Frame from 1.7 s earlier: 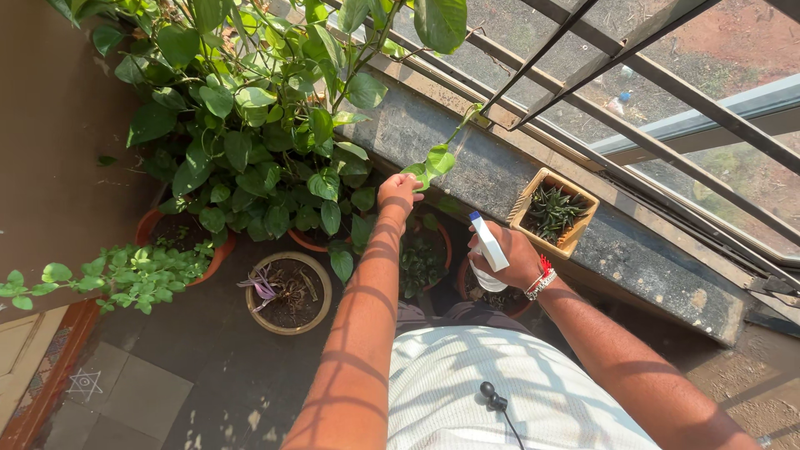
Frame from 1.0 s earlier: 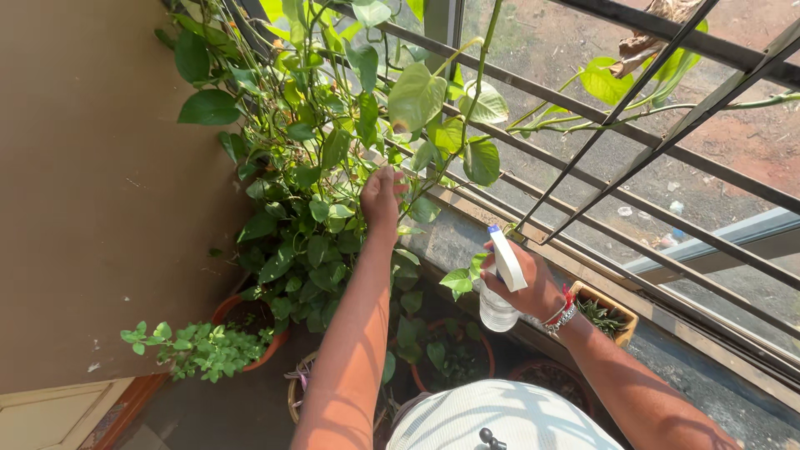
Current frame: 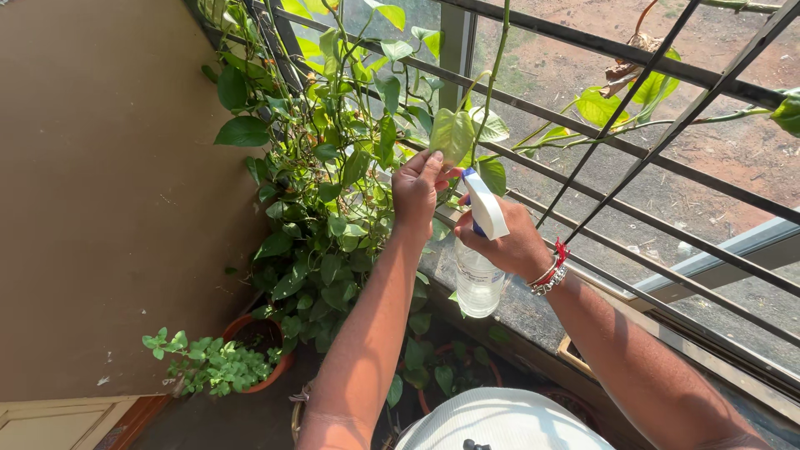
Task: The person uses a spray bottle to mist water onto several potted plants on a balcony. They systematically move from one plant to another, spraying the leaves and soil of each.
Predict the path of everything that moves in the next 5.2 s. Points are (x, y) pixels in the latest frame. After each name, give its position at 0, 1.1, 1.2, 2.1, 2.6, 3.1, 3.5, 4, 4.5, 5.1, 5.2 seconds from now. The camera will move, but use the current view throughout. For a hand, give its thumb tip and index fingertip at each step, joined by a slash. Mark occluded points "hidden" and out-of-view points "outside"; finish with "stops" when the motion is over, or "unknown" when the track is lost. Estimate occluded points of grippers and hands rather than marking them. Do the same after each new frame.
clear spray bottle with white and blue trigger head: (480, 250) outside outside outside outside outside outside outside outside outside outside
left hand: (438, 156)/(447, 151) outside outside outside outside outside outside outside outside outside outside
right hand: (458, 236)/(460, 206) outside outside (789, 275)/outside (787, 282)/outside outside outside outside outside outside outside

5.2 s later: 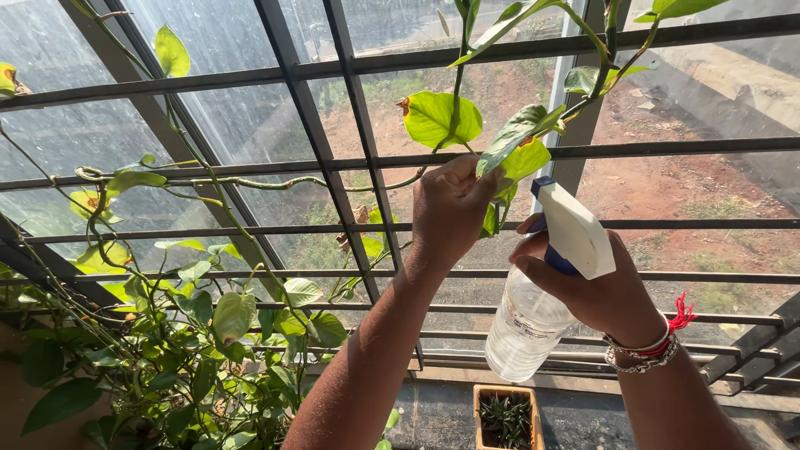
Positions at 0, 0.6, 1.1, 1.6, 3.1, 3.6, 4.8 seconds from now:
left hand: (498, 170)/(502, 168) (497, 174)/(492, 162) (484, 160)/(490, 154) (485, 169)/(481, 148) (476, 158)/(477, 140) (480, 161)/(482, 145) (479, 160)/(480, 148)
right hand: (524, 267)/(522, 244) (517, 271)/(517, 231) (522, 261)/(515, 228) (519, 273)/(515, 248) (526, 271)/(523, 228) (527, 266)/(529, 207) (520, 266)/(519, 215)

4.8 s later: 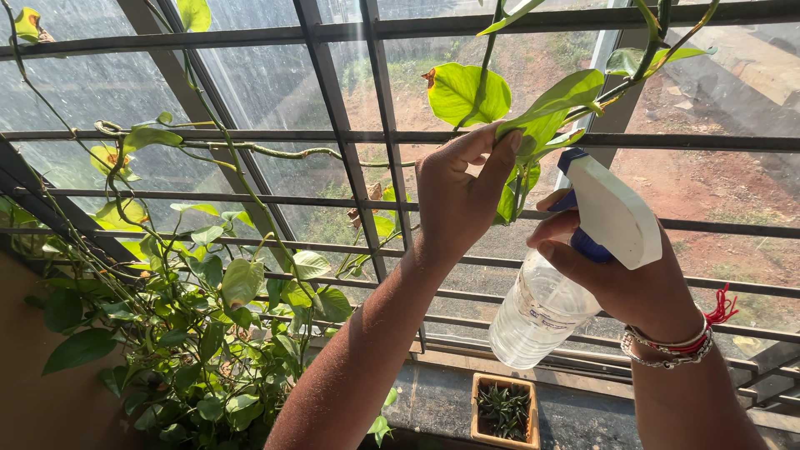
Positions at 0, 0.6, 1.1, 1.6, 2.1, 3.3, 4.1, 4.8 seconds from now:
clear spray bottle with white and blue trigger head: (564, 267) (562, 271) (565, 279) (567, 279) (569, 273) (564, 283) (560, 271) (460, 325)
left hand: (517, 140)/(518, 127) (511, 143)/(511, 129) (512, 149)/(511, 133) (510, 152)/(511, 134) (507, 156)/(508, 138) (509, 184)/(509, 166) (509, 186)/(512, 172) (377, 302)/(381, 297)
right hand: (548, 254)/(553, 202) (549, 254)/(548, 211) (543, 259)/(543, 231) (548, 262)/(544, 245) (538, 254)/(539, 241) (546, 271)/(545, 239) (545, 260)/(548, 221) (436, 320)/(429, 293)

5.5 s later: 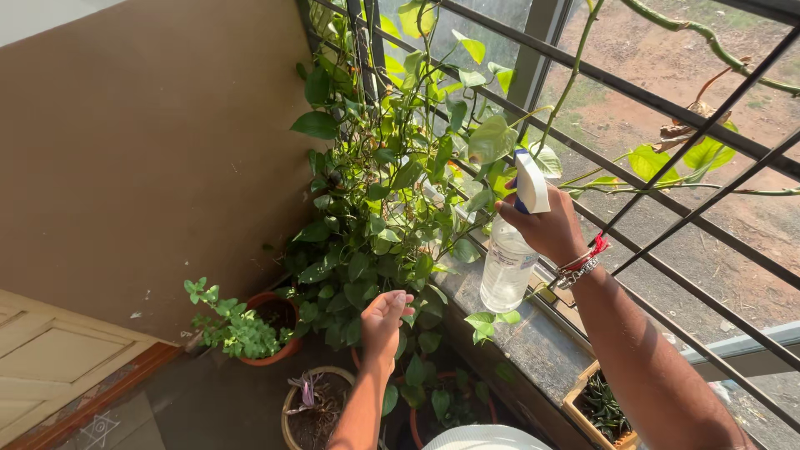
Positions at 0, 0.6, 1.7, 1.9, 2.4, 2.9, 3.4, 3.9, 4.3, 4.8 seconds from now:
clear spray bottle with white and blue trigger head: (514, 238) (496, 268) (469, 284) (465, 276) (433, 254) (428, 213) (426, 226) (426, 226) (450, 241) (451, 250)
left hand: (402, 296)/(406, 294) (360, 361)/(364, 359) (395, 287)/(398, 284) (402, 248)/(404, 242) (431, 153)/(424, 146) (392, 169)/(394, 169) (386, 170)/(384, 165) (386, 168)/(388, 163) (385, 182)/(385, 176) (383, 153)/(367, 152)
right hand: (499, 207)/(511, 191) (485, 251)/(490, 240) (463, 269)/(463, 259) (461, 265)/(464, 246) (424, 243)/(433, 220) (412, 198)/(414, 180) (403, 202)/(409, 186) (405, 212)/(409, 191) (434, 228)/(440, 216) (435, 240)/(443, 217)

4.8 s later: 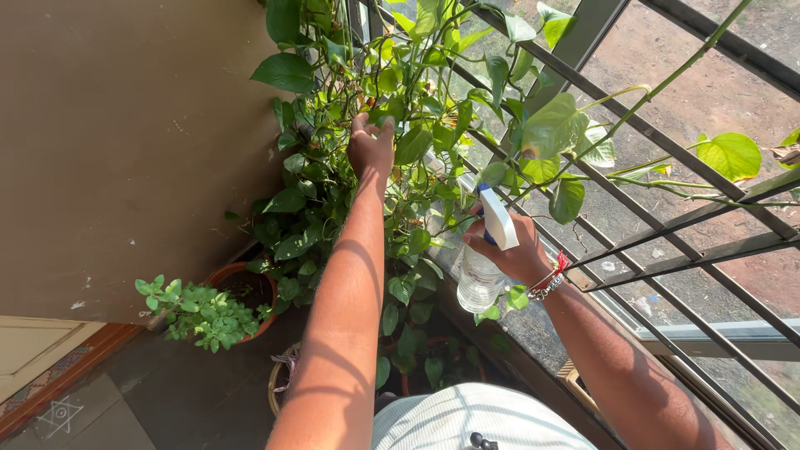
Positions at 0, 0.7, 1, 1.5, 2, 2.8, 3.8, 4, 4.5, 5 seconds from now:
clear spray bottle with white and blue trigger head: (484, 254) (435, 218) (440, 232) (440, 235) (456, 242) (445, 264) (420, 253) (427, 257) (463, 268) (495, 248)
left hand: (389, 122)/(368, 118) (392, 172)/(394, 166) (386, 168)/(394, 165) (390, 168)/(396, 162) (375, 184)/(379, 179) (383, 182)/(386, 178) (387, 197)/(391, 192) (389, 199)/(392, 193) (409, 182)/(412, 176) (477, 87)/(478, 87)
right hand: (466, 241)/(473, 214) (424, 199)/(425, 173) (418, 210)/(417, 188) (418, 214)/(419, 192) (446, 228)/(449, 204) (425, 253)/(424, 235) (400, 239)/(406, 217) (403, 241)/(409, 226) (451, 250)/(458, 224) (479, 233)/(487, 205)

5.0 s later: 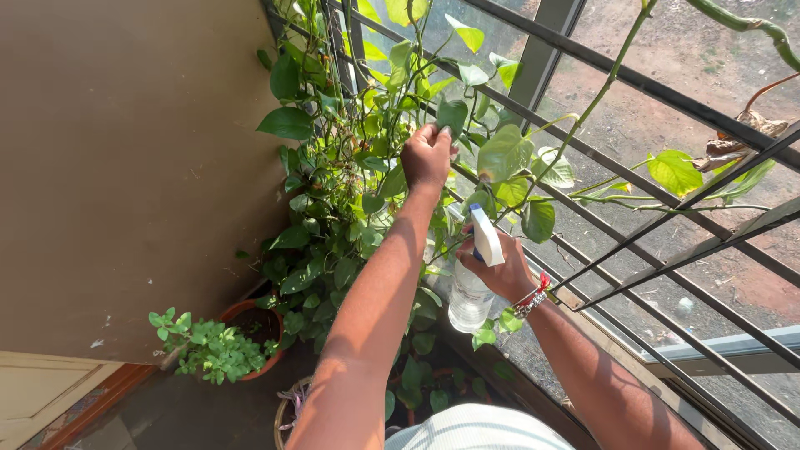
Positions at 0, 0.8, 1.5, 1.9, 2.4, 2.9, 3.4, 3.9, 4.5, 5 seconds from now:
clear spray bottle with white and blue trigger head: (475, 271) (453, 234) (490, 267) (531, 290) (516, 300) (518, 304) (495, 314) (445, 337) (422, 336) (401, 295)
left hand: (450, 127)/(451, 127) (421, 167)/(425, 173) (450, 220)/(452, 215) (525, 222)/(521, 225) (493, 224)/(497, 223) (490, 224)/(494, 221) (399, 253)/(410, 261) (362, 304)/(367, 302) (360, 208)/(354, 209) (375, 238)/(376, 233)
right hand: (459, 258)/(465, 232) (435, 217)/(443, 196) (479, 253)/(489, 226) (527, 273)/(536, 256) (507, 280)/(514, 261) (507, 288)/(517, 266) (482, 305)/(489, 279) (432, 332)/(437, 306) (411, 337)/(413, 311) (385, 291)/(387, 269)

